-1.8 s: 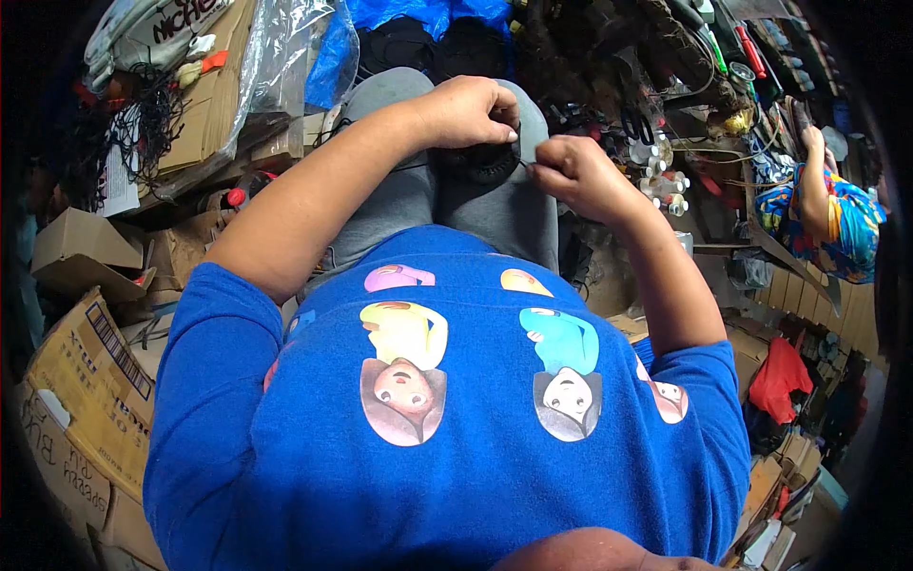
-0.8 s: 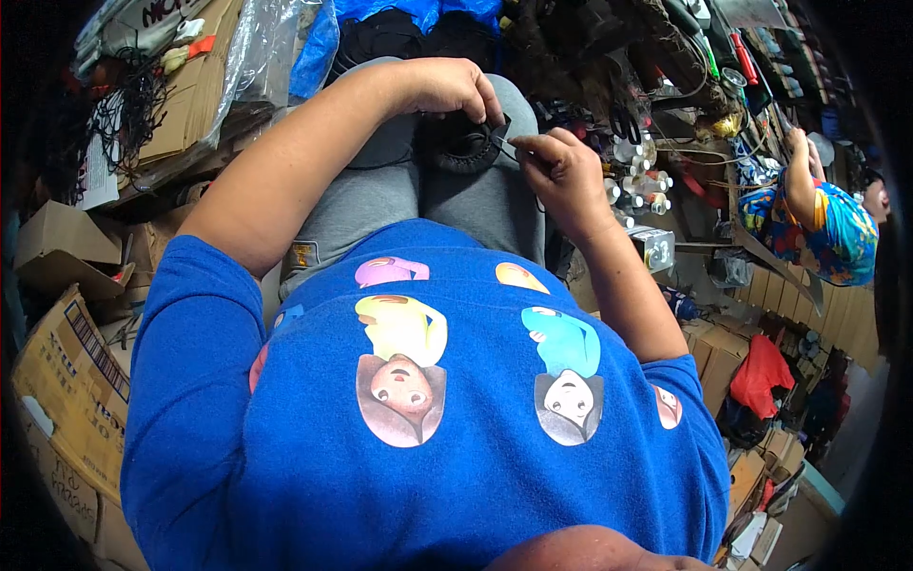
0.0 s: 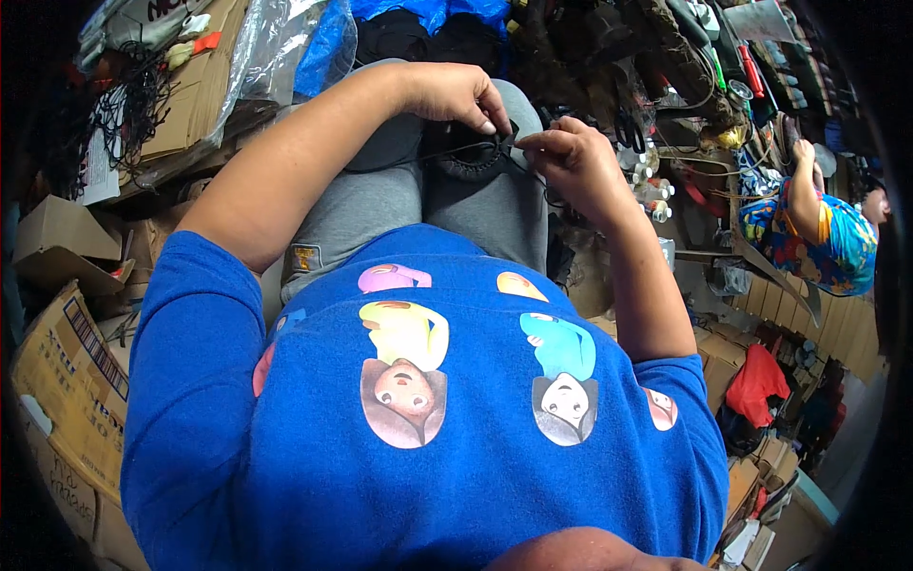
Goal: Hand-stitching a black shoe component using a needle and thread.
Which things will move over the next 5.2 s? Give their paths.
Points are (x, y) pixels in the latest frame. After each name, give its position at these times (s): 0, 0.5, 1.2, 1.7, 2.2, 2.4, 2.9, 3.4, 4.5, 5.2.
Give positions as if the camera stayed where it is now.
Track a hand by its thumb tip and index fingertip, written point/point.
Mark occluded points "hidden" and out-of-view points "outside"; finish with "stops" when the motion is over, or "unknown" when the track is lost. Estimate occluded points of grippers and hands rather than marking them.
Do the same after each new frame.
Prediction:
black leather shoe: (468, 148) (467, 151) (470, 147) (470, 144) (473, 147) (476, 148) (475, 148) (474, 143) (486, 147) (466, 136)
metal sewing needle: (512, 146) (510, 153) (509, 145) (491, 142) (490, 144) (488, 143) (490, 146) (474, 140) hidden hidden
metal sewing needle: hidden hidden hidden hidden (451, 155) (480, 142) (481, 146) (507, 146) (535, 131) hidden
left hand: (489, 134)/(503, 133) (490, 140)/(505, 140) (489, 144)/(509, 139) (427, 122)/(472, 99) (427, 158)/(444, 149) (450, 139)/(471, 133) (455, 143)/(478, 140) (454, 145)/(470, 128) (480, 140)/(484, 134) (351, 116)/(364, 111)
right hand: (533, 164)/(521, 149) (528, 162)/(520, 153) (531, 160)/(517, 149) (524, 173)/(513, 153) (525, 180)/(508, 154) (538, 167)/(512, 149) (526, 160)/(506, 150) (514, 161)/(504, 144) (560, 129)/(558, 127) (569, 161)/(564, 153)

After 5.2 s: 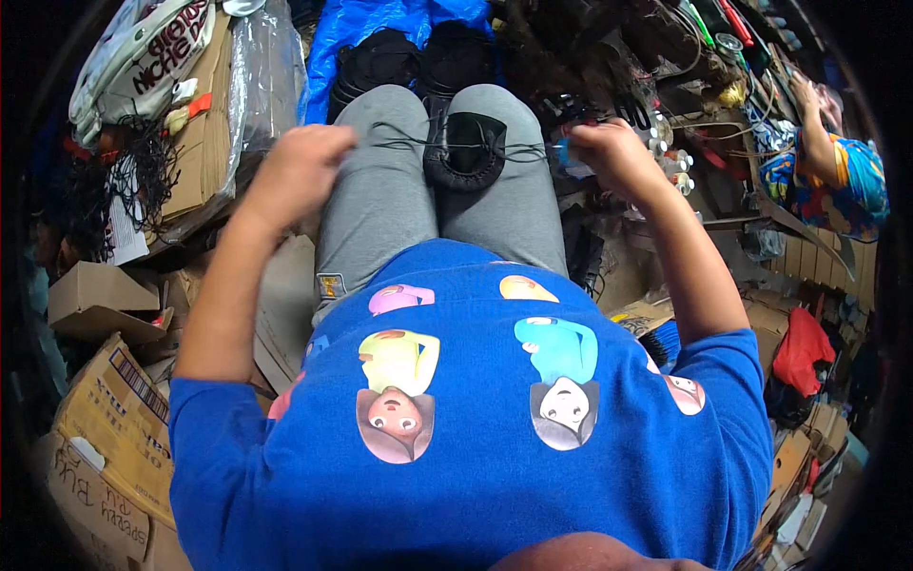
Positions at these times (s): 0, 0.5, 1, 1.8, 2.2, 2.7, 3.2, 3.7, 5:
black leather shoe: (465, 147) (465, 147) (465, 147) (464, 157) (464, 160) (464, 163) (466, 169) (462, 160) (458, 148)
black thread: (525, 150) (507, 151) (503, 144) (520, 148) (509, 143) (505, 149) (505, 127) (495, 146) (513, 159)
left hand: (345, 151)/(357, 143) (381, 172)/(384, 166) (184, 113)/(175, 84) (469, 138)/(476, 115) (488, 146)/(487, 136) (489, 147)/(494, 140) (473, 160)/(495, 151) (475, 138)/(481, 119) (337, 66)/(348, 106)
right hand: (570, 151)/(564, 145) (530, 149)/(525, 138) (673, 217)/(677, 196) (548, 137)/(538, 124) (525, 147)/(517, 139) (523, 159)/(510, 145) (530, 159)/(511, 155) (507, 150)/(502, 146) (586, 107)/(585, 142)

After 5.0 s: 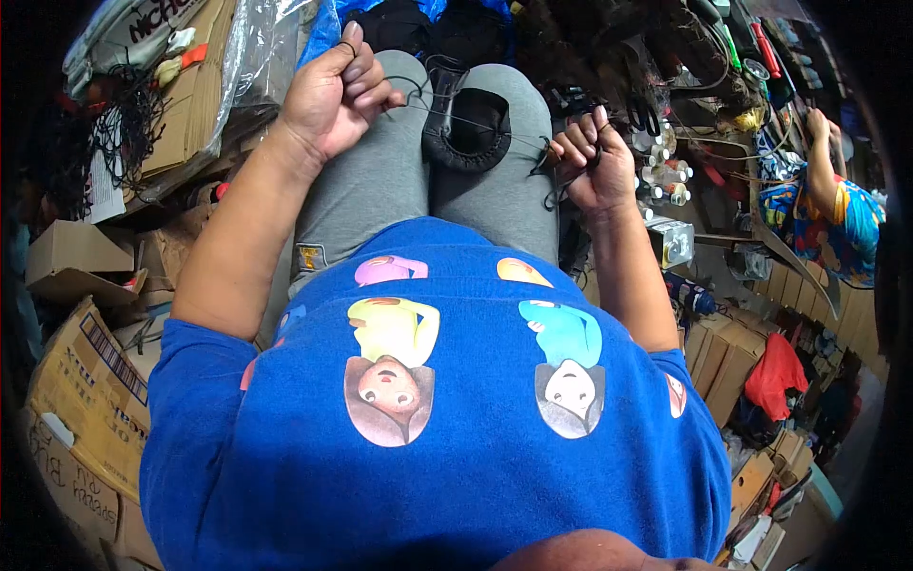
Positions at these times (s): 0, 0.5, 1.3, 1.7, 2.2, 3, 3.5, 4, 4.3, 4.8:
black leather shoe: (466, 126) (466, 126) (490, 134) (482, 145) (477, 161) (468, 159) (468, 157) (470, 157) (473, 158) (484, 153)
black thread: (524, 146) (526, 132) (526, 132) (526, 132) (526, 132) (523, 181) (515, 177) (534, 180) (521, 176) (539, 180)
left hand: (353, 24)/(357, 66) (392, 138)/(413, 111) (453, 181)/(462, 158) (448, 186)/(460, 164) (511, 148)/(513, 135) (491, 143)/(509, 138) (482, 136)/(506, 135) (506, 140)/(515, 134) (495, 145)/(514, 143) (520, 141)/(532, 141)
right hand: (604, 106)/(597, 140) (525, 109)/(518, 74) (524, 138)/(531, 146) (654, 152)/(653, 152) (515, 174)/(531, 176) (537, 179)/(526, 162) (529, 185)/(522, 166) (545, 175)/(528, 154) (540, 174)/(527, 161) (547, 175)/(539, 159)

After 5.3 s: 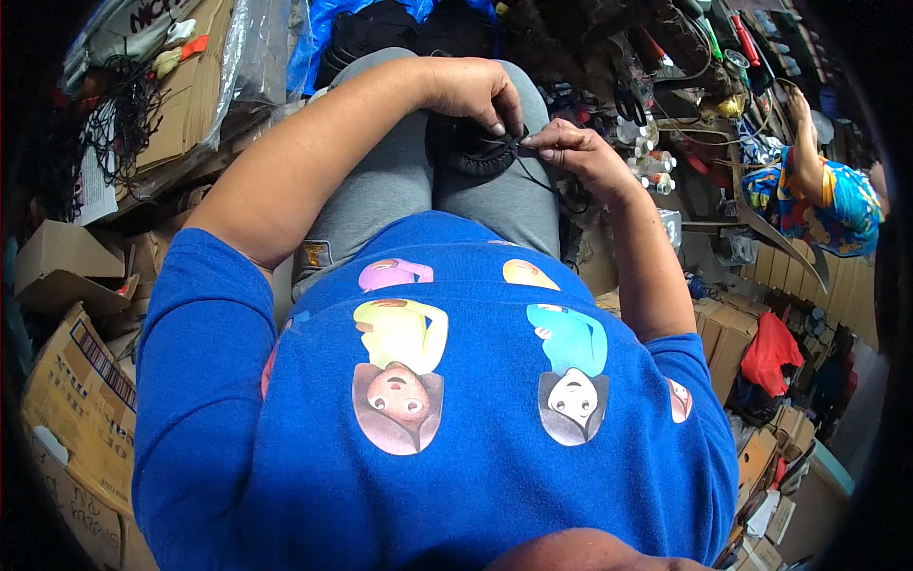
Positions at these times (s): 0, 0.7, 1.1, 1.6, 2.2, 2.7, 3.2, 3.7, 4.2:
black thread: (531, 176) (520, 167) (502, 167) (517, 174) (517, 172) (511, 175) (515, 160) (523, 171) (493, 138)
metal sewing needle: hidden hidden (470, 152) (487, 139) (493, 139) (500, 146) (531, 149) hidden hidden
metal sewing needle: (518, 141) (492, 137) (492, 137) (499, 144) (502, 143) (495, 141) (488, 138) hidden hidden
left hand: (495, 135)/(519, 134) (462, 110)/(496, 95) (438, 149)/(456, 136) (455, 133)/(477, 128) (472, 132)/(489, 128) (486, 143)/(487, 132) (471, 134)/(475, 123) (477, 136)/(484, 132) (472, 139)/(474, 134)
right hand: (541, 160)/(525, 147) (522, 160)/(515, 140) (523, 178)/(509, 152) (540, 158)/(513, 142) (525, 161)/(506, 143) (506, 151)/(507, 144) (533, 169)/(535, 159) (564, 174)/(564, 170) (525, 150)/(522, 144)

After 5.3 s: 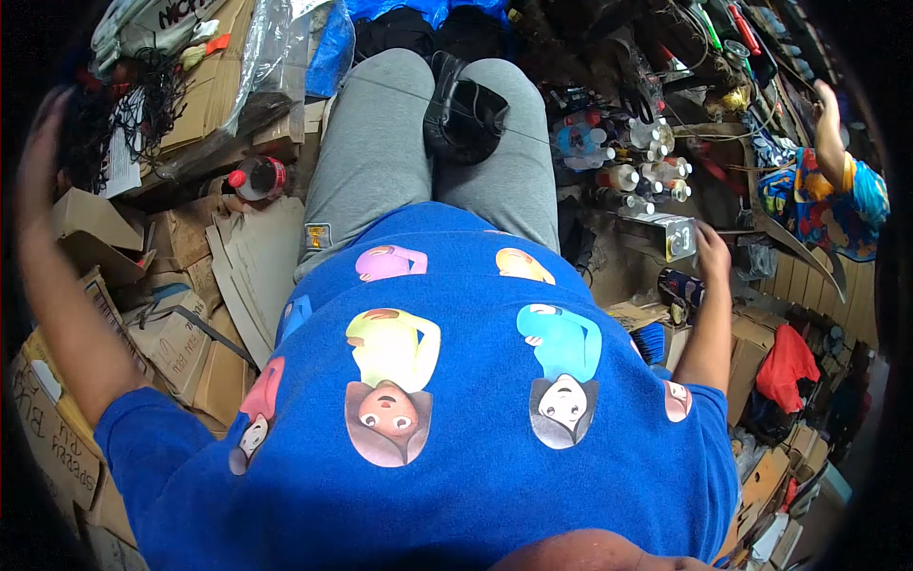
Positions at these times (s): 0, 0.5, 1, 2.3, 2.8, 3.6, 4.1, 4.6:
black leather shoe: (465, 117) (465, 117) (465, 117) (467, 146) (461, 140) (465, 119) stops
black thread: (516, 134) (509, 139) (523, 139) (503, 145) (495, 132) (531, 140) (516, 144) (500, 130)
right hand: (695, 229)/(695, 222) (518, 154)/(512, 148) (572, 134)/(561, 116) (533, 144)/(511, 139) (500, 147)/(496, 135) (588, 96)/(577, 116) (596, 113)/(588, 146) (528, 122)/(518, 95)

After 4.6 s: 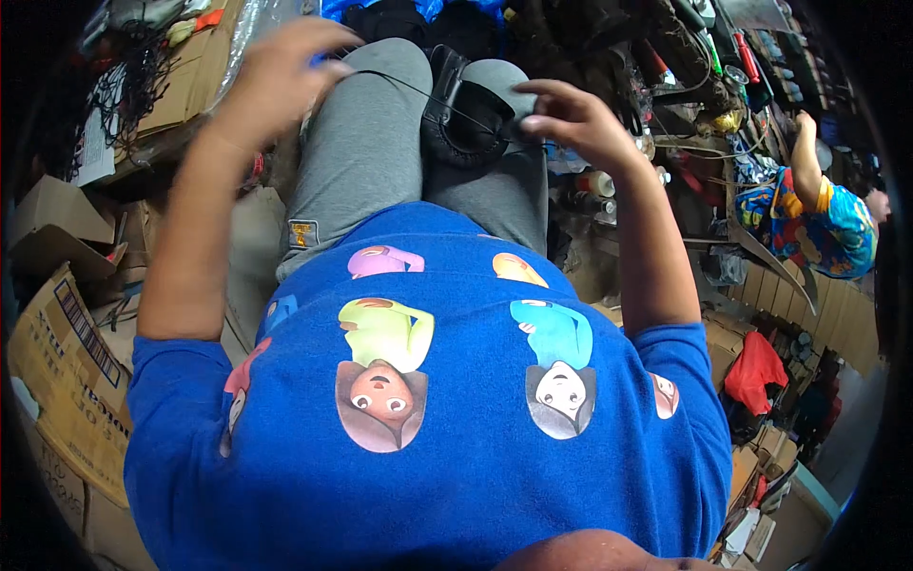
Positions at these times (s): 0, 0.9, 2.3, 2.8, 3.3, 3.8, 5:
black thread: (496, 133) (496, 133) (442, 81) (520, 155) (506, 159) (516, 156) (514, 162)
left hand: (334, 71)/(348, 41) (449, 164)/(453, 142) unknown
right hand: (528, 128)/(518, 98) (504, 138)/(530, 154) (510, 151)/(526, 163) (527, 166)/(550, 183) (594, 183)/(589, 177) (543, 156)/(531, 139) (529, 147)/(518, 140)

